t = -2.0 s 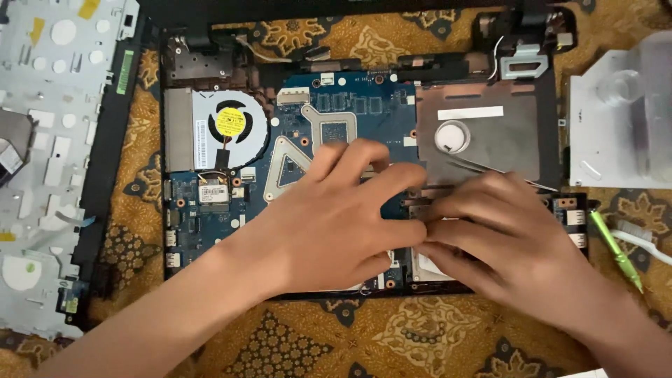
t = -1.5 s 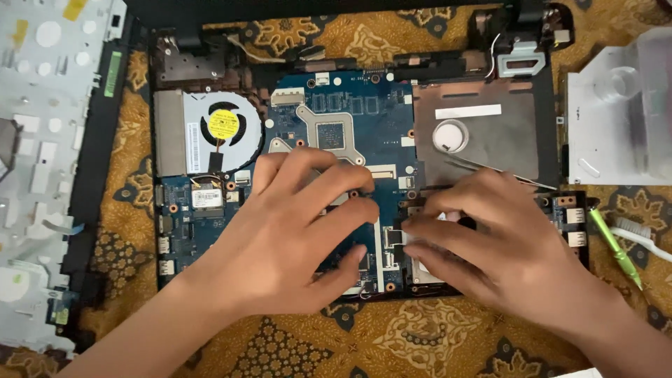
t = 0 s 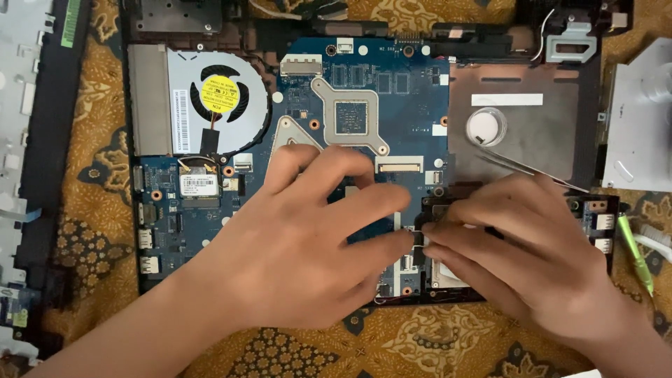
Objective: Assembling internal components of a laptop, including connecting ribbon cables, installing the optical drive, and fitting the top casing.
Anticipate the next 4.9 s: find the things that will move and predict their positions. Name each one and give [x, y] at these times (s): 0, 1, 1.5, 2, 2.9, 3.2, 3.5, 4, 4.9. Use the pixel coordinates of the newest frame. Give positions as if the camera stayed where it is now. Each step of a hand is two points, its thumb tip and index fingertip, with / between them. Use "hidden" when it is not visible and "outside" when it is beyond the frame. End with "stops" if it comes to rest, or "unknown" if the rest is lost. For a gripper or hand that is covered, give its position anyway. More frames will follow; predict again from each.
white ribbon cable with black tape: [428, 239] [493, 236] stops
left hand: [397, 252]/[400, 246] [346, 280]/[389, 252] [286, 304]/[294, 263] [289, 316]/[296, 260] [285, 311]/[290, 251] [271, 286]/[259, 220] [258, 274]/[238, 196] [263, 265]/[238, 192] [263, 266]/[250, 191]
right hand: [440, 265]/[429, 236] [498, 258]/[504, 216] [496, 261]/[495, 222] [505, 266]/[500, 240] [501, 311]/[493, 252] [525, 291]/[509, 237] [525, 307]/[531, 232] [552, 308]/[551, 241] [496, 156]/[524, 57]

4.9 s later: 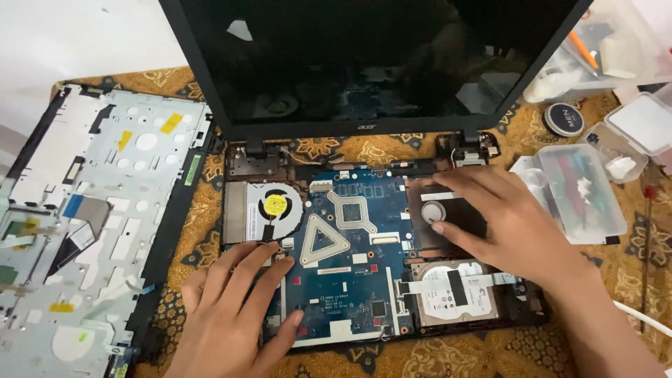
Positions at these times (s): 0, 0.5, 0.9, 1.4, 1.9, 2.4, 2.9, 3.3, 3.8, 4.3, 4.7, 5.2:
small round clear screw cup: [433, 212] [434, 212] [432, 213] [436, 211] [443, 213] [550, 165] [576, 171] [572, 172] [567, 175] stops
metal tweezers: [475, 238] [475, 238] [475, 238] [475, 238] [475, 238] [475, 238] [475, 238] [475, 238] [464, 235] [465, 197] [417, 221] [416, 223]
left hand: [302, 313]/[294, 261] [302, 313]/[295, 262] [300, 312]/[292, 265] [302, 315]/[295, 264] [298, 312]/[294, 264] [297, 308]/[286, 266] [272, 309]/[271, 269] [298, 306]/[289, 261] [285, 298]/[276, 256] [286, 298]/[272, 242] [284, 295]/[261, 241] [285, 296]/[263, 244]
right hand: [437, 227]/[435, 178] [437, 232]/[431, 181] [431, 226]/[421, 191] [438, 227]/[431, 190] [445, 229]/[443, 197] [542, 176]/[553, 143] [578, 180]/[583, 141] [509, 206]/[503, 183] [473, 250]/[468, 232] [490, 213]/[468, 213] [419, 221]/[430, 247] [421, 218]/[418, 235]

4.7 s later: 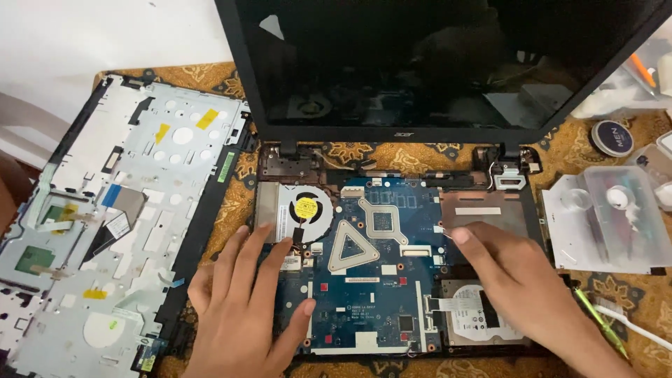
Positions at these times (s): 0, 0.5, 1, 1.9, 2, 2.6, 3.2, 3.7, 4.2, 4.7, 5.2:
metal tweezers: [452, 234] [450, 235] [450, 231] hidden hidden [368, 166] [361, 147] [381, 171] [365, 179] [382, 130] [390, 182]
display cable with connector: [338, 168] [338, 168] [338, 168] [338, 168] [338, 168] [345, 172] [332, 153] [329, 172] [323, 180] [323, 137] [328, 165]
left hand: [312, 299]/[292, 242] [313, 300]/[293, 245] [312, 299]/[294, 246] [315, 299]/[295, 244] [316, 299]/[296, 243] [317, 302]/[295, 246] [311, 299]/[289, 241] [287, 202]/[296, 160] [287, 170]/[304, 150] [280, 163]/[298, 144] [291, 160]/[304, 145]
right hand: [455, 234]/[462, 261] [457, 232]/[449, 247] [462, 229]/[449, 240] [616, 196]/[640, 199] [548, 206]/[546, 200] [377, 167]/[359, 161] [368, 154]/[359, 145] [362, 174]/[351, 175] [350, 182]/[335, 175] [370, 136]/[363, 139] [378, 183]/[364, 176]

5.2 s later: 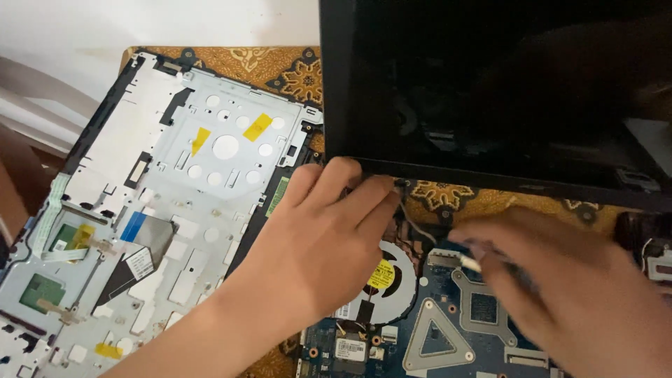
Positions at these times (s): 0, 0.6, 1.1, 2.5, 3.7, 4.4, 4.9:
metal tweezers: [504, 262] [444, 267] [450, 271] [453, 272] [452, 250] [465, 279] [448, 284]
display cable with connector: [418, 228] [407, 243] [405, 246] [399, 241] [400, 234] [409, 246] [406, 249]
left hand: [369, 219]/[389, 197] [375, 212]/[406, 188] [371, 214]/[381, 218] [365, 214]/[374, 225] [370, 211]/[371, 231] [368, 216]/[379, 224] [372, 231]/[386, 229]
right hand: [481, 255]/[456, 235] [449, 282]/[428, 252] [442, 281]/[423, 255] [446, 278]/[437, 260] [429, 254]/[433, 237] [444, 286]/[451, 273] [432, 304]/[424, 280]

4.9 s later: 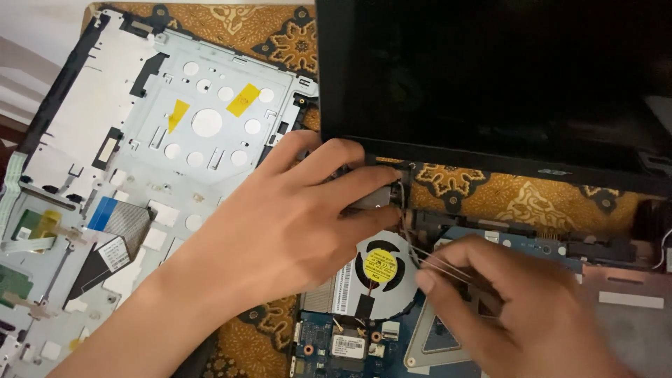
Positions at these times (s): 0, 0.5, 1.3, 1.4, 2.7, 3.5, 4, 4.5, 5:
metal tweezers: [452, 272] [484, 238] [466, 257] [466, 257] [513, 238] [516, 252] [506, 250] stops
display cable with connector: [410, 237] [413, 235] [418, 229] [421, 230] [436, 228] [448, 232] [448, 232] [444, 231] [449, 231]
left hand: [372, 218]/[388, 216] [365, 238]/[401, 231] [369, 263]/[412, 233] [369, 263]/[414, 233] [425, 240]/[412, 251] [432, 249]/[442, 240] [435, 250]/[439, 237] [429, 245]/[425, 242] [429, 247]/[441, 233]
right hand: [434, 294]/[425, 267] [449, 247]/[443, 228] [437, 262]/[424, 247] [436, 265]/[423, 247] [467, 233]/[469, 222] [478, 252]/[475, 229] [473, 259]/[474, 235] [472, 247]/[477, 235] [476, 255]/[474, 230]

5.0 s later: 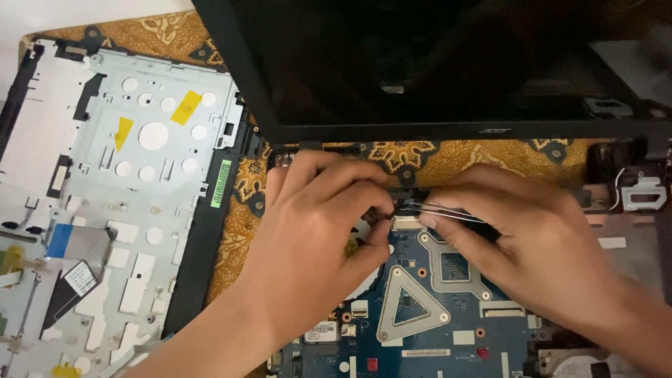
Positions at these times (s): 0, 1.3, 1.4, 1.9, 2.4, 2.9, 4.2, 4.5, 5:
metal tweezers: [458, 215] [463, 222] [462, 224] [464, 225] [466, 219] [470, 221] [457, 218] [509, 211] [616, 258]
left hand: [382, 224]/[391, 209] [367, 224]/[391, 219] [371, 230]/[391, 220] [380, 242]/[392, 216] [378, 237]/[392, 219] [376, 233]/[393, 224] [395, 222]/[392, 225] [391, 230]/[393, 231] [423, 268]/[418, 196]
right hand: [430, 225]/[427, 201] [443, 231]/[426, 208] [447, 231]/[423, 210] [449, 232]/[416, 211] [443, 227]/[423, 211] [452, 228]/[426, 212] [433, 231]/[431, 212] [469, 221]/[469, 205] [581, 262]/[572, 229]

